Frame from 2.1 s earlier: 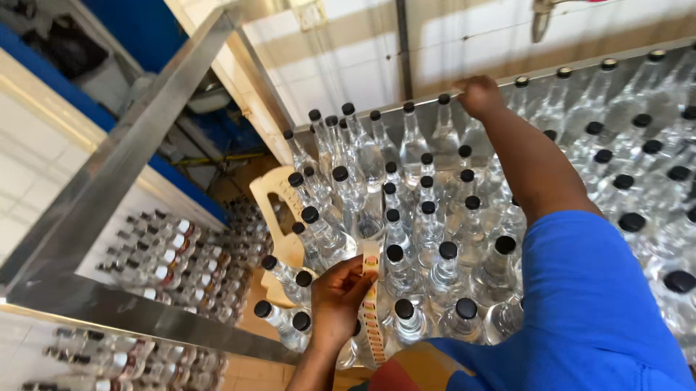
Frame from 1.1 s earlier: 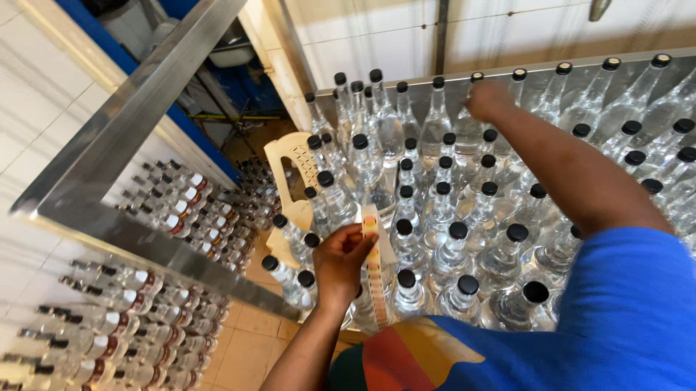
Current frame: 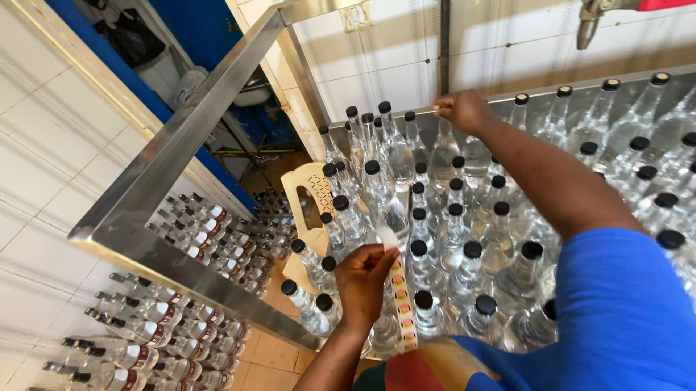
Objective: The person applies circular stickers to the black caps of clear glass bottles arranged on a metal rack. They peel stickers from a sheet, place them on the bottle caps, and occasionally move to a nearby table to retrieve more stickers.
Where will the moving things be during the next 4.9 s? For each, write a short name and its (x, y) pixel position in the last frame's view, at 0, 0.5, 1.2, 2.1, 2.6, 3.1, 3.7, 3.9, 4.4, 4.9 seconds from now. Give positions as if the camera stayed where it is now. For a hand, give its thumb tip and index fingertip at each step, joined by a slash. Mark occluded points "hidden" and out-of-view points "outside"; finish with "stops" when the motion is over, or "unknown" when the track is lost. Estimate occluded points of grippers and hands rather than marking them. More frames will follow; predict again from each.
strip of round stickers: (398, 288) (397, 285) (391, 275) (386, 247) (378, 257) (382, 258) (389, 268) (404, 264) (386, 299) (384, 304)
left hand: (395, 257)/(394, 255) (393, 255)/(388, 255) (377, 244)/(371, 252) (394, 264)/(387, 252) (382, 257)/(382, 254) (387, 253)/(386, 249) (394, 241)/(389, 244) (404, 248)/(397, 253) (389, 258)/(381, 267) (395, 267)/(384, 270)
right hand: (421, 113)/(422, 101) (458, 120)/(436, 98) (395, 158)/(397, 149) (406, 132)/(396, 136) (423, 128)/(393, 102) (430, 125)/(398, 104) (384, 243)/(378, 220) (398, 255)/(390, 243) (383, 264)/(376, 266) (385, 256)/(382, 267)

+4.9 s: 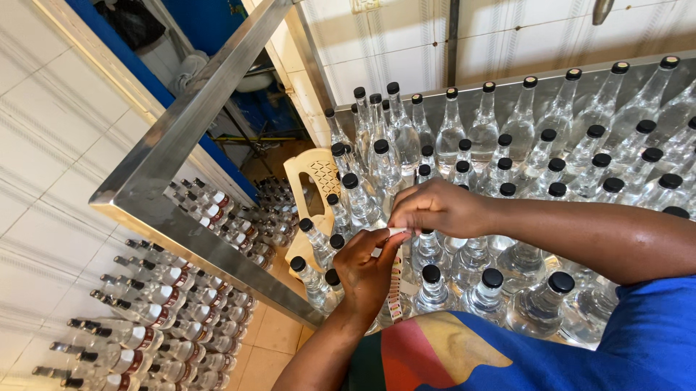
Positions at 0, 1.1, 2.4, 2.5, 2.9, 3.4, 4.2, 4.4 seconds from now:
strip of round stickers: (395, 274) (392, 276) (394, 265) (394, 263) (393, 262) (413, 283) (422, 240) (412, 249)
left hand: (406, 238)/(395, 241) (402, 242)/(396, 243) (403, 240)/(399, 243) (404, 238)/(400, 242) (402, 229)/(388, 243) (417, 248)/(415, 246) (421, 256)/(413, 244) (415, 258)/(407, 249)
right hand: (397, 226)/(393, 237) (418, 84)/(417, 86) (406, 104)/(396, 107) (405, 106)/(388, 98) (407, 87)/(413, 86) (409, 265)/(410, 245) (440, 195)/(438, 198) (445, 206)/(421, 195)

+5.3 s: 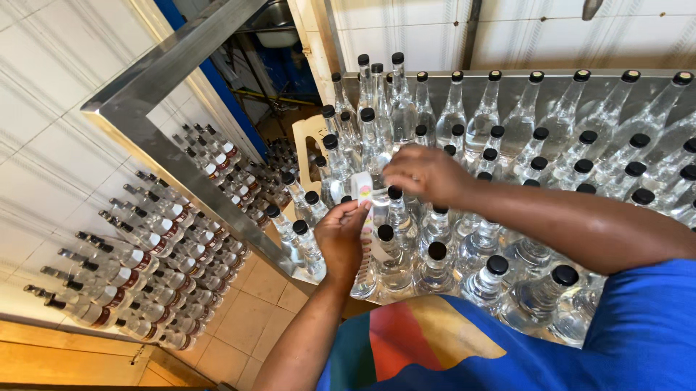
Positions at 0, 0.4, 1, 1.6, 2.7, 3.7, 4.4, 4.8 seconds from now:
strip of round stickers: (364, 217) (382, 228) (370, 210) (374, 210) (377, 202) (364, 220) (366, 213) (392, 228)
left hand: (370, 209)/(365, 208) (387, 209)/(384, 209) (379, 214)/(372, 211) (381, 215)/(376, 213) (379, 211)/(377, 198) (367, 215)/(366, 209) (370, 215)/(370, 212) (397, 223)/(398, 218)
right hand: (387, 188)/(381, 180) (386, 209)/(378, 203) (410, 157)/(395, 147) (426, 166)/(396, 149) (400, 147)/(392, 151) (428, 146)/(409, 127) (369, 216)/(365, 199) (396, 223)/(385, 219)

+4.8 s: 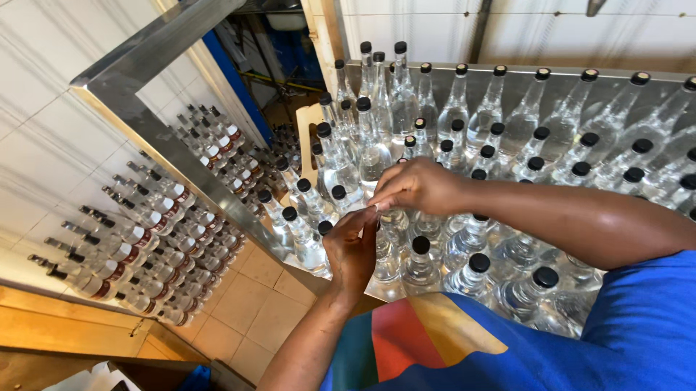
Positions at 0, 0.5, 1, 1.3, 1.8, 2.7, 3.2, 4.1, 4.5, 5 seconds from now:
strip of round stickers: (377, 220) (377, 209) (384, 211) (383, 226) (379, 243) (388, 247) (395, 248) (415, 222) (404, 219) (405, 206)
left hand: (382, 216)/(384, 211) (379, 223)/(376, 214) (387, 218)/(379, 211) (386, 224)/(381, 216) (388, 225)/(384, 213) (390, 223)/(387, 215) (395, 223)/(392, 215) (411, 221)/(408, 209) stops
right hand: (381, 216)/(371, 211) (438, 186)/(426, 172) (448, 186)/(428, 170) (439, 191)/(424, 172) (375, 230)/(373, 211) (456, 167)/(433, 143) (457, 173)/(431, 151) (424, 204)/(414, 205) (410, 212)/(403, 197) (429, 158)/(420, 162)

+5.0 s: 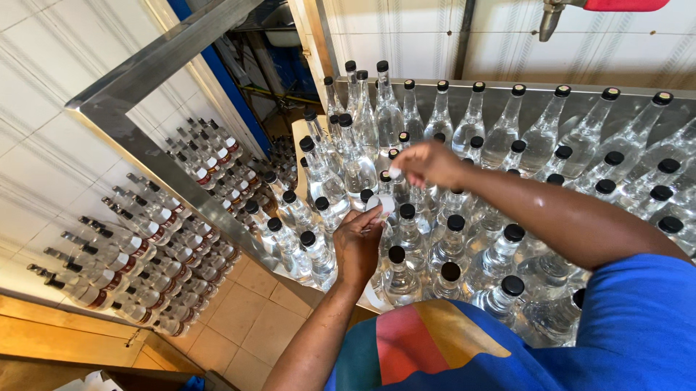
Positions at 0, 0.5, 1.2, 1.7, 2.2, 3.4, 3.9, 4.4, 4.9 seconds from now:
strip of round stickers: (382, 212) (377, 230) (374, 252) (376, 247) (396, 216) (382, 222) (388, 271) (391, 263) (409, 261)
left hand: (383, 229)/(381, 213) (376, 230)/(372, 219) (377, 233)/(371, 222) (380, 222)/(375, 215) (396, 235)/(394, 219) (386, 230)/(383, 226) (388, 251)/(389, 250) (388, 251)/(388, 241) (405, 252)/(403, 241)
right hand: (403, 166)/(396, 171) (440, 147)/(424, 133) (440, 161)/(433, 134) (373, 234)/(369, 211) (409, 205)/(401, 202) (433, 202)/(431, 187) (386, 251)/(380, 242) (449, 186)/(441, 181) (473, 189)/(452, 165)

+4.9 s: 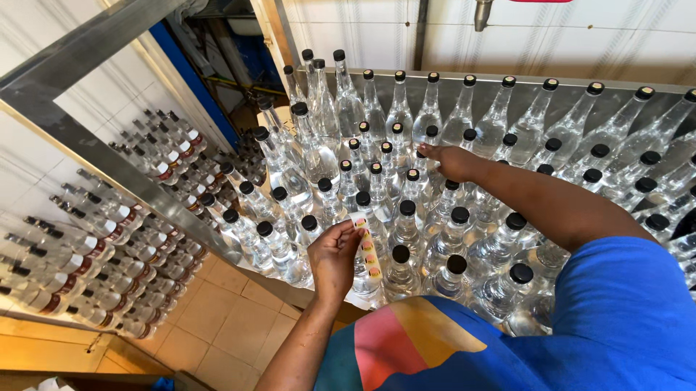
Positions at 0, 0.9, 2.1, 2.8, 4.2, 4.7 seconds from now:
strip of round stickers: (367, 245) (382, 233) (369, 231) (389, 228) (405, 236) (404, 250)
left hand: (362, 236)/(361, 226) (386, 229)/(380, 217) (372, 236)/(368, 223) (389, 225)/(386, 219) (405, 243)/(401, 236) (406, 249)/(402, 243)
right hand: (430, 174)/(410, 151) (384, 224)/(380, 215) (437, 153)/(418, 129) (393, 233)/(385, 211) (470, 208)/(443, 189) (456, 225)/(452, 206)

